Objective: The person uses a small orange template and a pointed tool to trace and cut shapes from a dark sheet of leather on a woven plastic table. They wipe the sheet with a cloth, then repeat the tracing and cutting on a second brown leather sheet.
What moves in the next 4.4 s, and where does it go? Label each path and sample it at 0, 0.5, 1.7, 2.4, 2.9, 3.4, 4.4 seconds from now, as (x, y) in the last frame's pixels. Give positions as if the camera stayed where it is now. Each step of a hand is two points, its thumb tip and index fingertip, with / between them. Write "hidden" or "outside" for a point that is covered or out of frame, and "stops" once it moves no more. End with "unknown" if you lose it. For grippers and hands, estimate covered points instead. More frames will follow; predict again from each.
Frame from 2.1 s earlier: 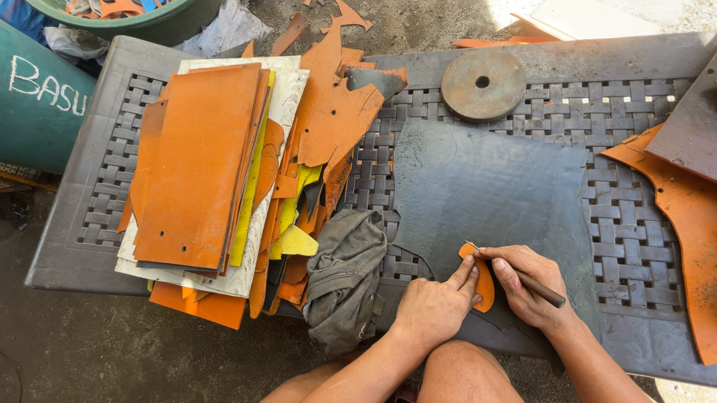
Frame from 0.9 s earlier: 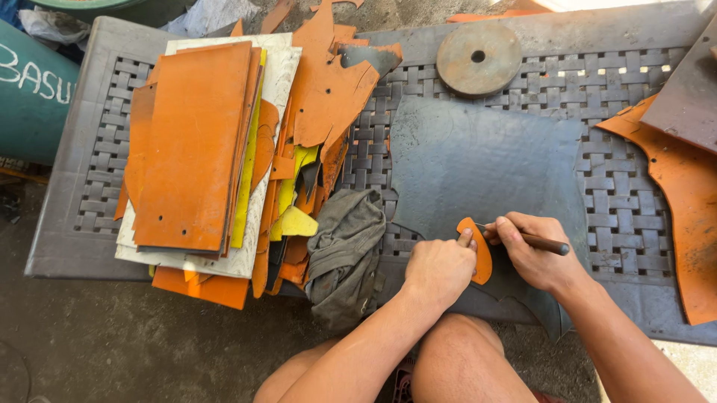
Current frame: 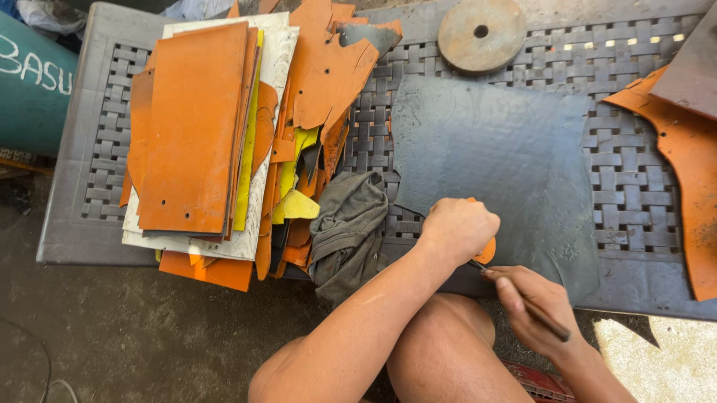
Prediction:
small curved orange template: (486, 244) (488, 249) (478, 259) (474, 251) (478, 235) (475, 231) (432, 236)
pointed tool with brown wooden handle: (524, 302) (511, 299) (469, 203) (449, 214) (464, 159) (487, 150) (563, 243)
left hand: (471, 234)/(473, 232) (476, 239)/(478, 236) (499, 266)/(490, 256) (495, 272)/(487, 254) (499, 281)/(490, 255) (495, 269)/(487, 252) (453, 257)/(415, 226)
right hand: (504, 279)/(492, 274) (482, 277)/(477, 268) (441, 224)/(463, 237) (441, 216)/(447, 215) (434, 171)/(458, 190) (460, 157)/(475, 180) (538, 242)/(559, 239)

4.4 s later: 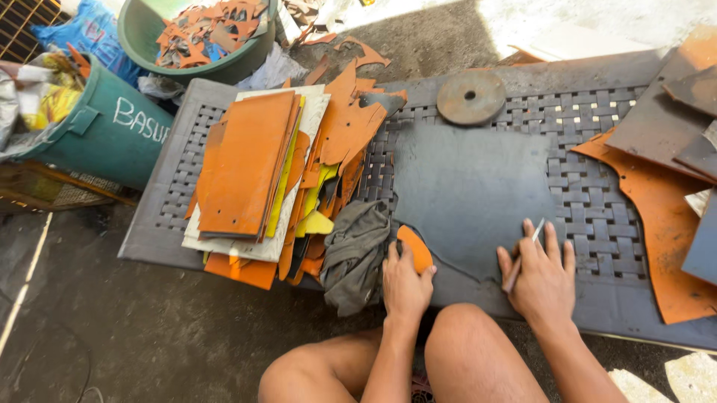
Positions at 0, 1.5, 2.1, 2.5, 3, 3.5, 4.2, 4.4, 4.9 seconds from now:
small curved orange template: (417, 249) (481, 240) stops
pointed tool with brown wooden handle: (521, 261) (527, 267) (511, 274) stops
left hand: (433, 267)/(404, 240) (471, 241)/(459, 221) (478, 263)/(467, 232) (475, 268)/(467, 240) stops
right hand: (501, 258)/(519, 258) (507, 255)/(522, 248) (481, 279)/(484, 246) (482, 278)/(486, 252) (488, 280)/(485, 253) stops

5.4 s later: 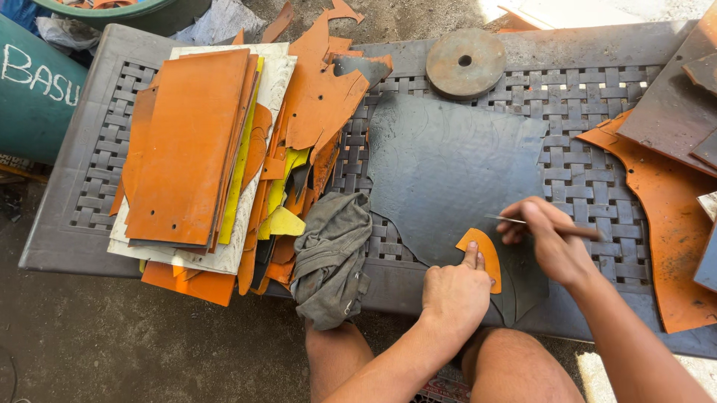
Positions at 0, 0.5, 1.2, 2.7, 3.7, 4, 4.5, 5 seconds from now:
small curved orange template: (484, 254) (486, 257) (482, 252) (468, 239) (473, 270) (471, 267) (484, 287) (476, 268)
pointed tool with brown wooden handle: (551, 227) (522, 200) (537, 297) (519, 350) (465, 245) (462, 242) (460, 271) (470, 207)
left hand: (484, 282)/(476, 255) (478, 280)/(476, 255) (476, 268)/(468, 262) (495, 281)/(501, 273) (518, 295)/(512, 286) (518, 296)/(509, 286) (512, 293)/(501, 284) (512, 289)/(499, 280)
right hand: (527, 207)/(505, 215) (491, 194)/(489, 218) (512, 268)/(517, 287) (496, 325)/(497, 315) (441, 264)/(470, 277) (438, 265)/(465, 277) (425, 272)/(443, 261) (446, 214)/(456, 232)

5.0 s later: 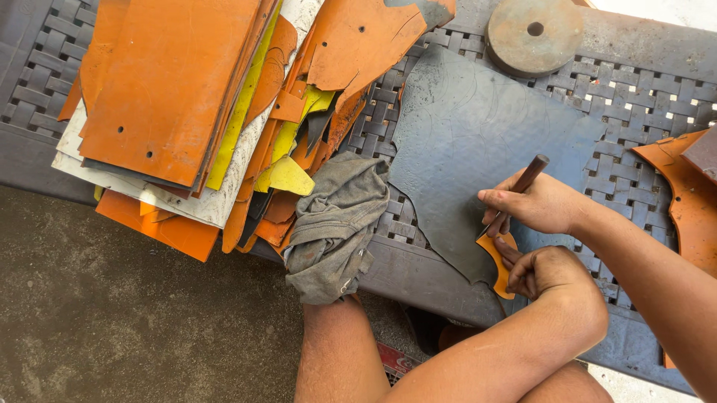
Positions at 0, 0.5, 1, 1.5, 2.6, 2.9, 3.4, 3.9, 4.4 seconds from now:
small curved orange template: (500, 263) (505, 257) (481, 261) (457, 228) (548, 252) (555, 247) (555, 242) (560, 244) (561, 236)
pointed tool with brown wooden handle: (514, 194) (613, 162) (628, 278) (627, 269) (613, 266) (622, 284) (597, 282) (634, 279) (604, 277)
left hand: (540, 294)/(525, 280) (532, 286)/(515, 271) (481, 310)/(472, 264) (477, 264)/(439, 228) (515, 225)/(536, 196) (542, 270)/(540, 223) (550, 269)/(538, 218) (533, 251)/(541, 221) (553, 265)/(546, 219)
right hand: (484, 196)/(487, 219) (572, 166)/(583, 176) (612, 252)/(617, 248) (607, 250)/(612, 251) (595, 248)/(599, 255) (583, 271)/(596, 250) (560, 280)/(572, 255) (598, 270)/(610, 252) (566, 275)/(582, 255)

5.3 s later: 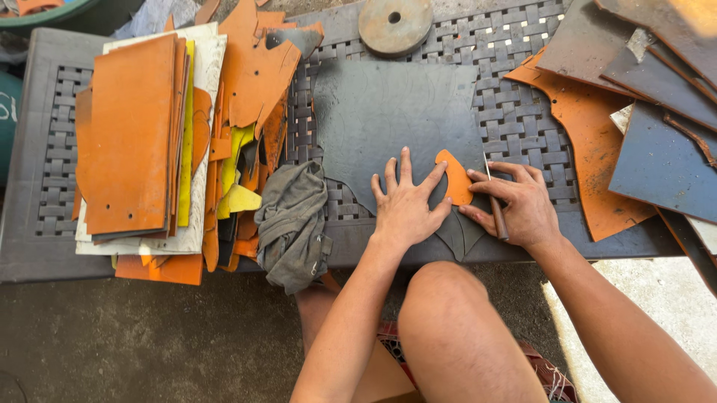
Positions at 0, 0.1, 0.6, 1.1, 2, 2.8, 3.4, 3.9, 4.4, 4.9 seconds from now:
small curved orange template: (455, 178) (456, 178) (453, 174) (454, 170) (461, 170) (477, 196) (475, 198) stops
pointed tool with brown wooden handle: (494, 201) (494, 202) (494, 202) (496, 200) (533, 186) (521, 186) (522, 230) (524, 233) stops
left hand: (448, 203)/(444, 163) (446, 204)/(445, 163) (445, 201)/(443, 162) (448, 201)/(444, 162) (437, 190)/(448, 162) (450, 211)/(462, 189) (447, 213)/(459, 192) (446, 212)/(458, 195) (436, 215)/(457, 200) (435, 213)/(454, 203)
right hand: (463, 212)/(474, 188) (463, 214)/(473, 187) (462, 211)/(473, 186) (463, 209)/(474, 184) (511, 174)/(508, 164) (500, 179)/(500, 167) (489, 236)/(495, 212) (490, 231)/(498, 210) (493, 230)/(499, 214) (493, 230)/(498, 216)

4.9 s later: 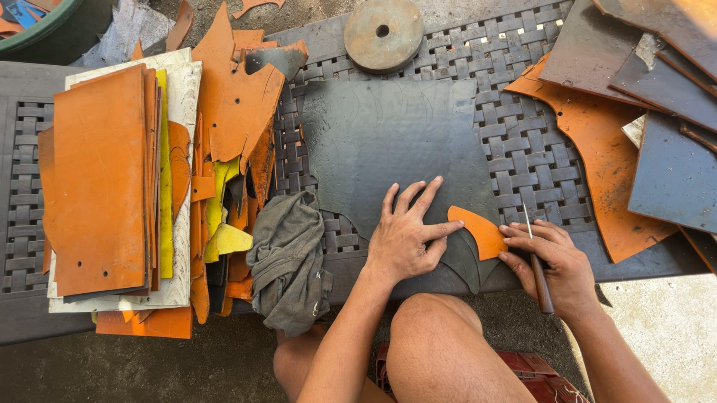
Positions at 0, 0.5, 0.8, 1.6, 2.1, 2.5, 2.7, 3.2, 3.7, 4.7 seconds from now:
small curved orange template: (481, 231) (480, 232) (480, 232) (468, 223) (451, 172) (454, 197) (478, 222) (474, 227) (478, 227) (480, 229)
pointed tool with brown wooden handle: (537, 263) (536, 264) (536, 264) (489, 220) (543, 200) (482, 198) (527, 214) (525, 238) stops
left hand: (439, 242)/(459, 230) (439, 241)/(457, 226) (437, 236)/(452, 221) (424, 232)/(436, 197) (424, 234)/(432, 204) (412, 212)/(415, 188) (450, 237)/(452, 210) (453, 237)/(455, 213) (451, 237)/(460, 221) (452, 237)/(463, 215)
right hand: (502, 257)/(507, 243) (503, 258)/(508, 243) (502, 258)/(508, 243) (474, 232)/(477, 209) (500, 196)/(525, 198) (473, 201)/(461, 191) (504, 223)/(506, 218) (490, 243)/(517, 239) (493, 246)/(520, 239) (493, 248)/(519, 241)

